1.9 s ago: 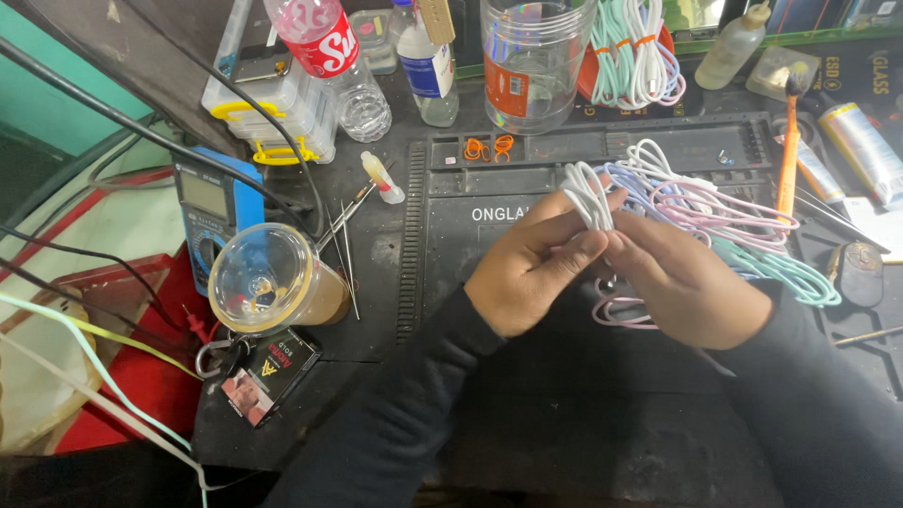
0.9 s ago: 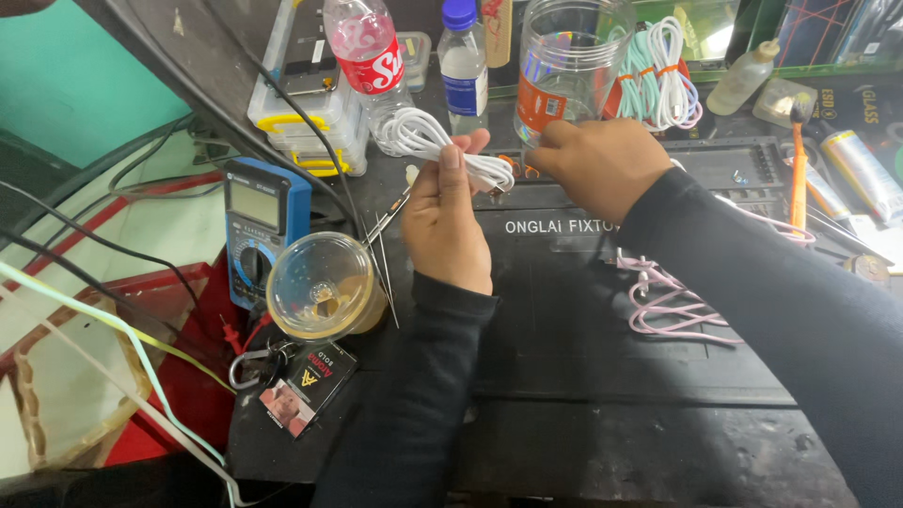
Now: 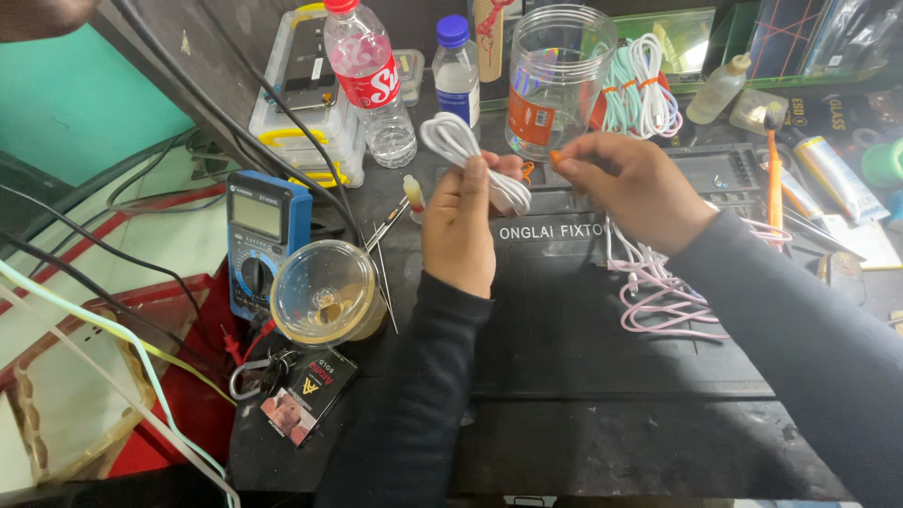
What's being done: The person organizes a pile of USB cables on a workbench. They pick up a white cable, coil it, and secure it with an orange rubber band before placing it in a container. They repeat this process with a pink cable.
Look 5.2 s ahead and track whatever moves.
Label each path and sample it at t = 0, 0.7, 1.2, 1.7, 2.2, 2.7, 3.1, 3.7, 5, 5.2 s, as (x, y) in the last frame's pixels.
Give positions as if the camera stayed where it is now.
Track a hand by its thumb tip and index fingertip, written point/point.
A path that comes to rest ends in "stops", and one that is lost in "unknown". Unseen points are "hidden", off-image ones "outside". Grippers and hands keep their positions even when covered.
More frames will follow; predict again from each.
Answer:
white USB cable: (474, 164) (591, 210) (550, 191) (560, 219) (578, 231) (588, 236) (587, 243) (555, 230) (619, 253) (609, 263)
orange rubber band: (556, 159) (636, 220) (616, 229) (622, 236) (619, 232) (632, 244) (637, 244) (635, 254) (633, 253) (616, 262)
left hand: (483, 162)/(509, 166) (601, 224)/(614, 220) (564, 208)/(579, 234) (610, 233)/(614, 220) (597, 241)/(598, 228) (604, 250)/(589, 245) (619, 270)/(625, 274) (603, 236)/(610, 242) (599, 223)/(598, 296) (604, 236)/(593, 303)
right hand: (568, 170)/(560, 168) (640, 226)/(648, 234) (625, 237)/(624, 244) (634, 243)/(624, 246) (636, 238)/(628, 247) (647, 246)/(633, 256) (637, 245)/(634, 232) (629, 269)/(617, 241) (629, 278)/(617, 222) (613, 279)/(610, 237)

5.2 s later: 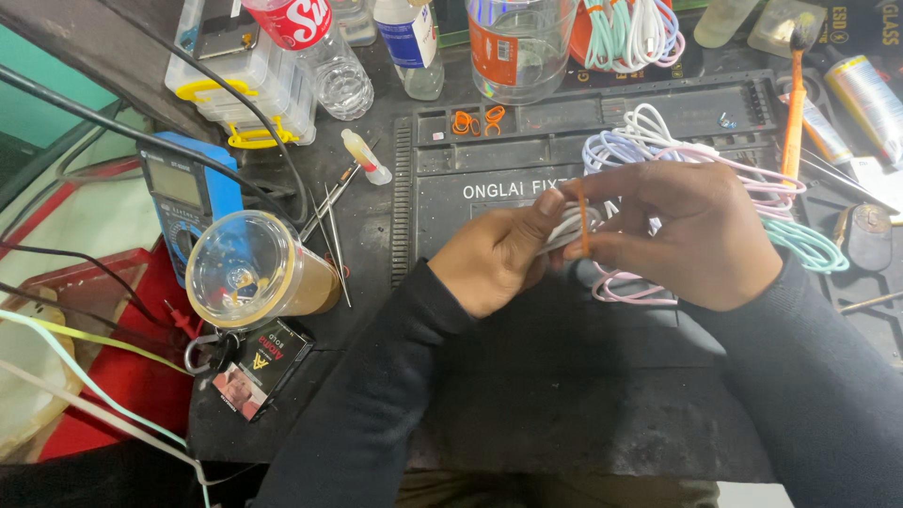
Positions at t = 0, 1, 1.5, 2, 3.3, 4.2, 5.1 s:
white USB cable: (571, 226) (575, 241) (570, 226) (572, 212) (572, 187) (509, 182) (492, 193)
orange rubber band: (584, 223) (546, 255) (544, 246) (570, 212) (576, 188) (519, 187) (496, 196)
left hand: (554, 195)/(553, 272) (520, 181)/(545, 168) (521, 179)/(529, 140) (476, 141)/(567, 169) (523, 172)/(529, 174) (453, 147)/(510, 154) (440, 139)/(484, 146)
right hand: (581, 242)/(577, 193) (551, 263)/(555, 235) (565, 248)/(567, 205) (604, 175)/(612, 210) (574, 212)/(587, 137) (518, 207)/(557, 177) (514, 245)/(555, 241)

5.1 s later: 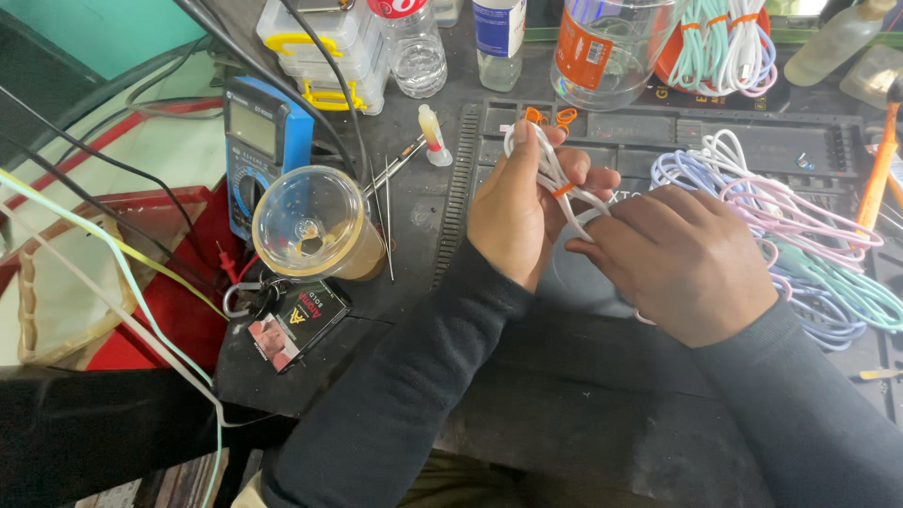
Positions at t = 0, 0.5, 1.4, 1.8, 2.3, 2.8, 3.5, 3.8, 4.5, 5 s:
white USB cable: (559, 188) (612, 140) (580, 160) (576, 148) (642, 164) outside outside outside outside outside
orange rubber band: (563, 190) (620, 151) hidden hidden hidden hidden hidden hidden hidden hidden
small translucent squeeze bottle: (832, 45) (832, 45) (832, 45) (832, 45) (832, 45) (832, 45) (832, 45) (832, 45) outside outside
left hand: (519, 125)/(559, 139) (607, 163)/(643, 135) (608, 169)/(632, 193) (594, 157)/(615, 209) (616, 185)/(622, 208) (619, 190)/(617, 129) (625, 204)/(633, 173) (628, 204)/(631, 181) (614, 201)/(626, 186) (616, 201)/(629, 187)
right hand: (571, 242)/(613, 246) (626, 211)/(643, 222) (622, 225)/(625, 221) (649, 197)/(660, 183) (636, 204)/(653, 176) (805, 21)/(841, 48) outside (840, 2)/outside outside (882, 23)/outside

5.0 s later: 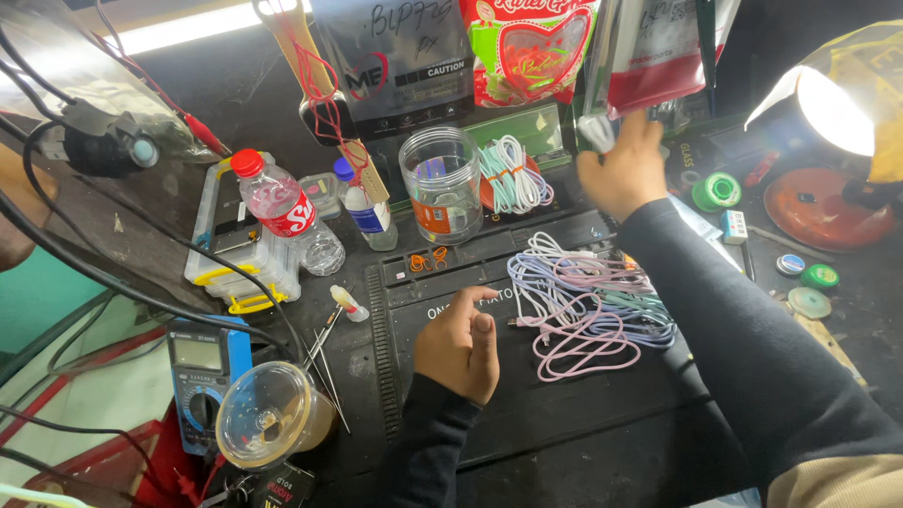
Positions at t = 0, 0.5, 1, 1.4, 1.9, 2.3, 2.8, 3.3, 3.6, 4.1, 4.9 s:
white USB cable: (598, 134) (539, 162) (537, 173) stops
pink USB cable: (593, 272) (593, 272) (593, 272) (593, 272) (587, 268) (604, 226) (528, 262) (473, 285) (491, 288) (484, 262) (478, 314)
left hand: (483, 316)/(495, 298) (489, 315)/(494, 297) (515, 315)/(497, 310) (520, 327)/(518, 311) (530, 323)/(509, 333) (583, 398)/(550, 382) (439, 295)/(519, 280) (506, 327)/(493, 269) (525, 325)/(480, 268) (467, 302)/(436, 266) (378, 284)/(399, 262)
right hand: (590, 158)/(618, 120) (554, 156)/(551, 148) (570, 220)/(563, 210) (579, 248)/(581, 241) (609, 260)/(599, 252) (639, 210)/(636, 206) (561, 285)/(553, 291) (559, 301)/(550, 283) (532, 301)/(536, 249) (576, 255)/(594, 243) (621, 226)/(606, 206)

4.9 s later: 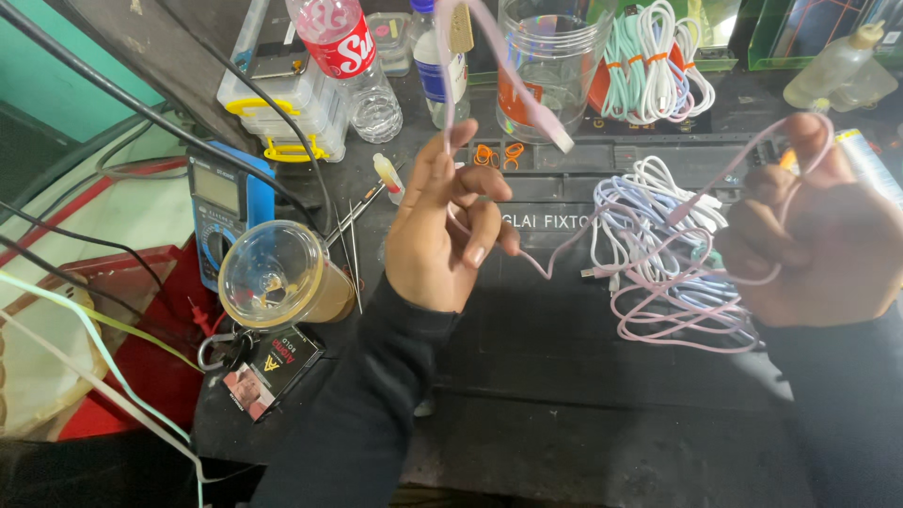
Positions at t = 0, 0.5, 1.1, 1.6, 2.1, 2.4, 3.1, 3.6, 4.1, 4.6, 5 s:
pink USB cable: (578, 240) (674, 249) (564, 278) (609, 287) (564, 270) (566, 281) (571, 290) (543, 285) (517, 284) (564, 287) (603, 234)
left hand: (447, 164)/(481, 142) (617, 284)/(647, 255) (564, 217)/(608, 255) (601, 253)/(613, 284) (545, 215)/(578, 215) (546, 216)/(587, 196) (554, 225)/(598, 234) (490, 194)/(530, 213) (416, 162)/(459, 165) (497, 176)/(533, 195) (580, 233)/(611, 248)
right hand: (809, 172)/(806, 134) (739, 243)/(649, 213) (582, 325)/(566, 330) (649, 240)/(638, 246) (587, 239)/(593, 231) (573, 234)/(573, 228) (573, 238)/(581, 242) (572, 345)/(577, 278) (580, 288)/(556, 274) (630, 273)/(613, 272) (600, 277)/(593, 274)

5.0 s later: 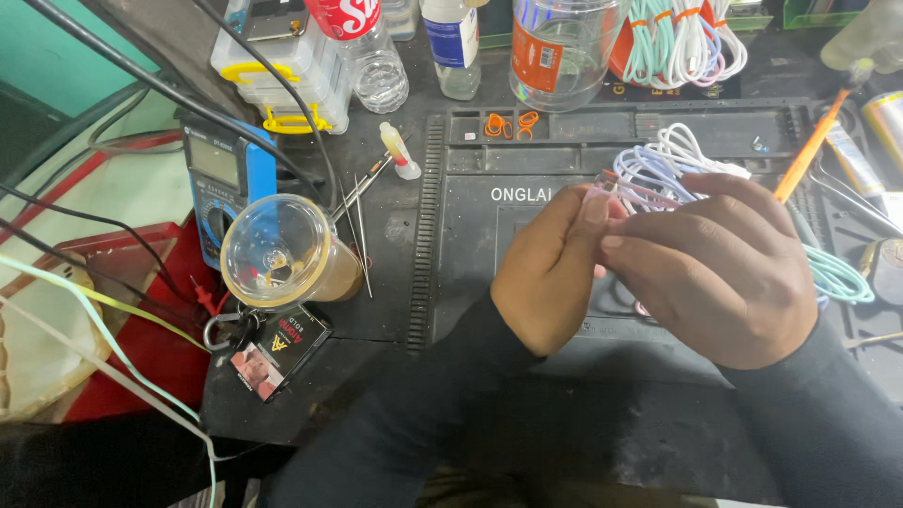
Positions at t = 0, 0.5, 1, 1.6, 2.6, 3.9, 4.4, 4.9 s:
pink USB cable: (621, 200) (630, 213) (639, 202) (611, 197) (594, 179) (529, 215) (550, 221) (551, 194)
left hand: (595, 201)/(626, 218) (590, 192)/(623, 218) (606, 215)/(637, 212) (576, 196)/(594, 224) (524, 176)/(558, 196) (483, 141)/(515, 174) (498, 146)/(543, 181) (594, 202)/(566, 155)
right hand: (615, 247)/(608, 244) (671, 221)/(654, 174) (674, 194)/(687, 197) (700, 226)/(625, 166) (607, 215)/(610, 200) (561, 287)/(544, 259) (558, 316)/(558, 301) (558, 289)/(572, 309)

